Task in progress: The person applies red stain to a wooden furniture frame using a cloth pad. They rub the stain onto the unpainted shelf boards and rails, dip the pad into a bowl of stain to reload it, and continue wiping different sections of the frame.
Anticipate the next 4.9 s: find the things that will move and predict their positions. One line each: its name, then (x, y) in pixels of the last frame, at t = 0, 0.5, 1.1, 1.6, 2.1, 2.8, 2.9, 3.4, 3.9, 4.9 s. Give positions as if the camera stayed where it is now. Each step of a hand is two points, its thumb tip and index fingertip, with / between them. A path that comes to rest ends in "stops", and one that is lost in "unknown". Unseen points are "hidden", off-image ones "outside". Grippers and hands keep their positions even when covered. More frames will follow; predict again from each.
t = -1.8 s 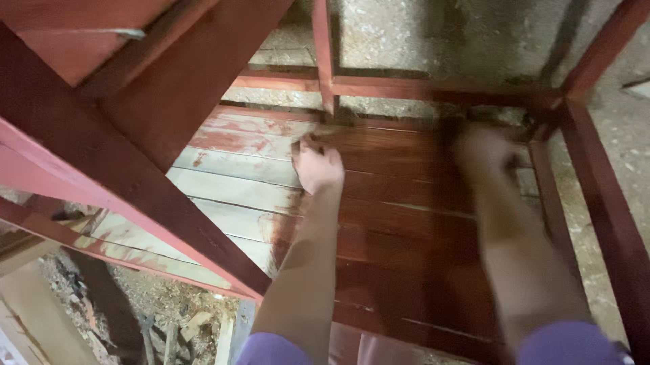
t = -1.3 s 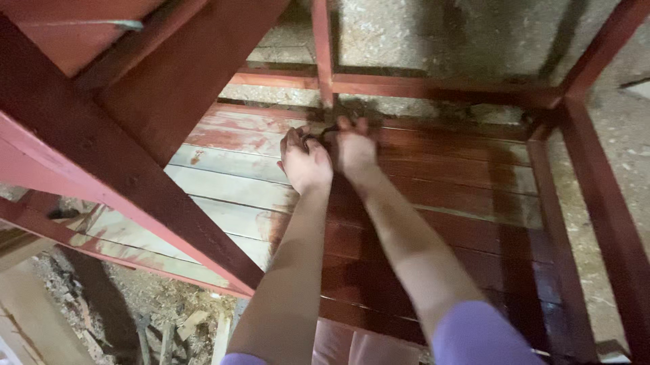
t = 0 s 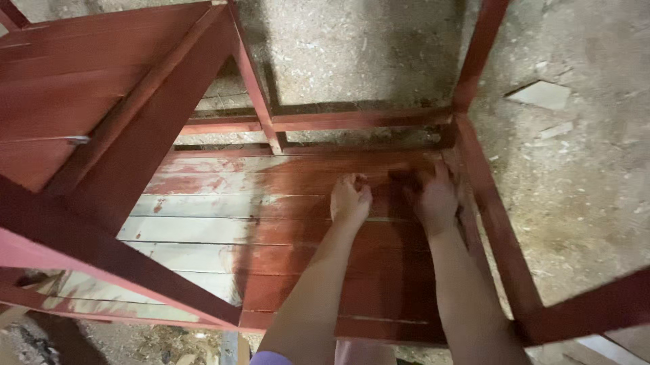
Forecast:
red-stained cloth pad: (411, 182) (404, 209) (341, 192) (415, 182) (333, 176) (445, 152) (418, 148) (308, 188) (302, 214) (323, 234)
left hand: (366, 186)/(363, 179) (383, 183)/(375, 158) (283, 177)/(277, 167) (316, 193)/(310, 178) (298, 185)/(294, 173) (313, 183)/(313, 173) (298, 181)/(300, 173) (267, 195)/(255, 186) (290, 269)/(284, 249) (239, 332)/(215, 309)
right hand: (401, 183)/(414, 166) (409, 209)/(418, 190) (353, 180)/(353, 172) (425, 177)/(433, 161) (348, 179)/(344, 164) (417, 151)/(429, 135) (393, 152)/(402, 140) (318, 187)/(320, 190) (316, 214)/(313, 210) (313, 235)/(326, 224)

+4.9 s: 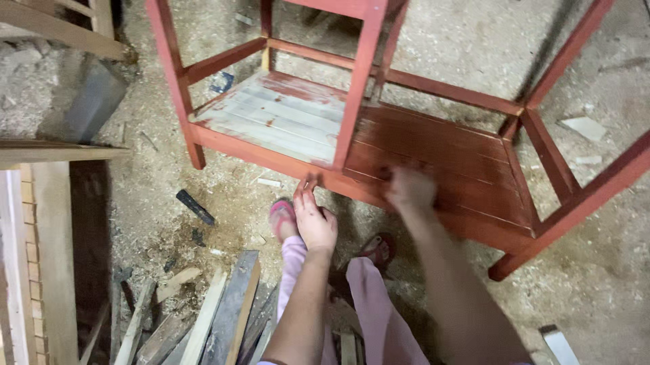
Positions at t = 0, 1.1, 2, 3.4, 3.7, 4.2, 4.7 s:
red-stained cloth pad: (394, 177) (381, 113) (404, 105) (362, 172) (384, 139) (356, 183) (403, 88)
left hand: (320, 211)/(313, 182) (360, 88)/(349, 71) (350, 68)/(354, 67) (345, 151)/(346, 154) (347, 115)/(352, 110) (337, 168)/(343, 169) (351, 66)/(353, 71)
right hand: (389, 172)/(397, 173) (390, 116)/(393, 105) (407, 94)/(406, 107) (370, 181)/(370, 182) (387, 147)/(401, 144) (367, 191)/(362, 185) (404, 99)/(415, 84)

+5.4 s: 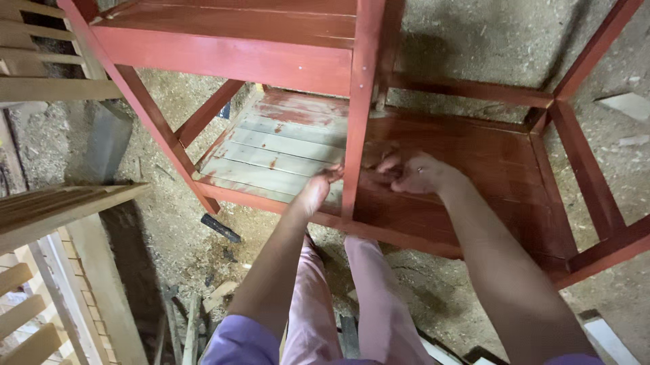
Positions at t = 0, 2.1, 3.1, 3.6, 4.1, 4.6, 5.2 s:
red-stained cloth pad: (381, 167) (321, 183) (252, 161) (250, 145) (248, 149) (250, 170) (248, 160)
left hand: (350, 164)/(354, 153) (211, 171)/(206, 165) (210, 173)/(207, 170) stops
right hand: (397, 190)/(387, 176) (342, 169)/(323, 169) (241, 182)/(246, 176) (236, 159)/(249, 144) (244, 168)/(245, 151) (252, 175)/(258, 177) (248, 174)/(252, 173)

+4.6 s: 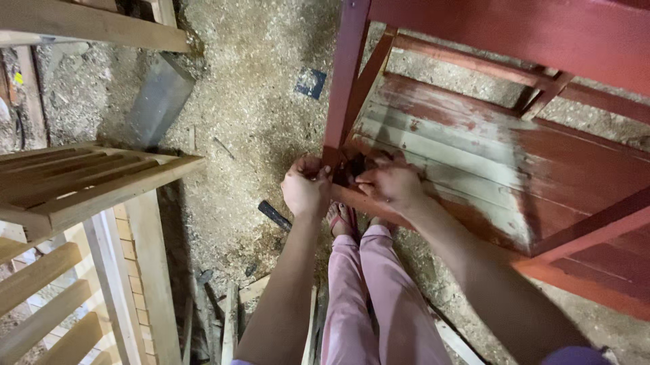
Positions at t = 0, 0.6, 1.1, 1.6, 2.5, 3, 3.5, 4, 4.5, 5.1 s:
red-stained cloth pad: (357, 167) (360, 156) (425, 165) (366, 139) (472, 189) (391, 153) (410, 162) (519, 206) (493, 198) (485, 199)
left hand: (326, 169)/(319, 166) (326, 170)/(316, 167) (378, 178)/(370, 161) (362, 168)/(357, 151) (380, 165)/(379, 140) (375, 163)/(371, 135) (377, 168)/(370, 137) (390, 169)/(381, 141) (432, 193)/(433, 166) (428, 194)/(432, 169)
right hand: (361, 174)/(364, 177) (359, 173)/(359, 172) (425, 173)/(430, 160) (365, 144)/(365, 130) (461, 209)/(458, 188) (398, 162)/(391, 146) (429, 160)/(413, 141) (505, 209)/(511, 199) (485, 206)/(491, 197) (478, 204)/(488, 194)

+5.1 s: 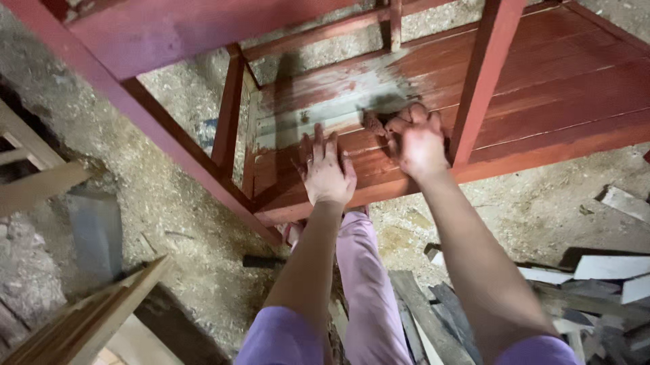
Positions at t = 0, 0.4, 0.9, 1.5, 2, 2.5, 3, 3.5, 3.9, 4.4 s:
red-stained cloth pad: (389, 130) (380, 156) (390, 147) (388, 142) (300, 107) (401, 85) (270, 131) (262, 115) (275, 142) (275, 130)
left hand: (343, 157)/(333, 134) (340, 156)/(330, 137) (314, 159)/(295, 151) (312, 163)/(298, 135) (288, 164)/(265, 145) (283, 162)/(259, 152) (300, 165)/(266, 157) (301, 168)/(270, 156) (294, 165)/(261, 156) (285, 162)/(253, 147)
right hand: (387, 138)/(388, 124) (389, 171)/(385, 150) (389, 165)/(386, 150) (394, 155)/(392, 138) (306, 117)/(298, 100) (384, 76)/(391, 55) (272, 123)/(265, 118) (240, 114)/(237, 114) (266, 134)/(258, 122) (283, 128)/(281, 124)

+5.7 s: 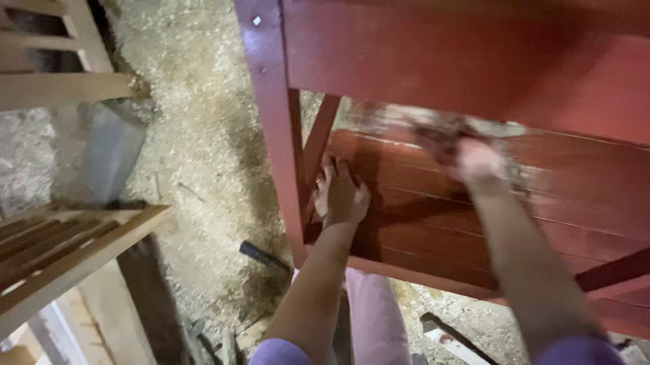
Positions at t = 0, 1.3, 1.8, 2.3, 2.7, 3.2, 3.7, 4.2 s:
red-stained cloth pad: (445, 140) (398, 144) (500, 159) (542, 174) (345, 147) (475, 174) (527, 211) (425, 210)
left hand: (357, 179)/(334, 156) (353, 181)/(337, 156) (356, 181)/(344, 160) (354, 183)/(343, 162) (352, 185)/(340, 163) (354, 181)/(343, 163) (357, 191)/(349, 172) (357, 211)/(351, 180)
right hand: (443, 134)/(440, 133) (406, 147)/(408, 146) (501, 124)/(523, 120) (542, 137)/(565, 136) (365, 135)/(360, 129) (474, 170)/(486, 164) (507, 212)/(515, 204) (425, 239)/(424, 225)

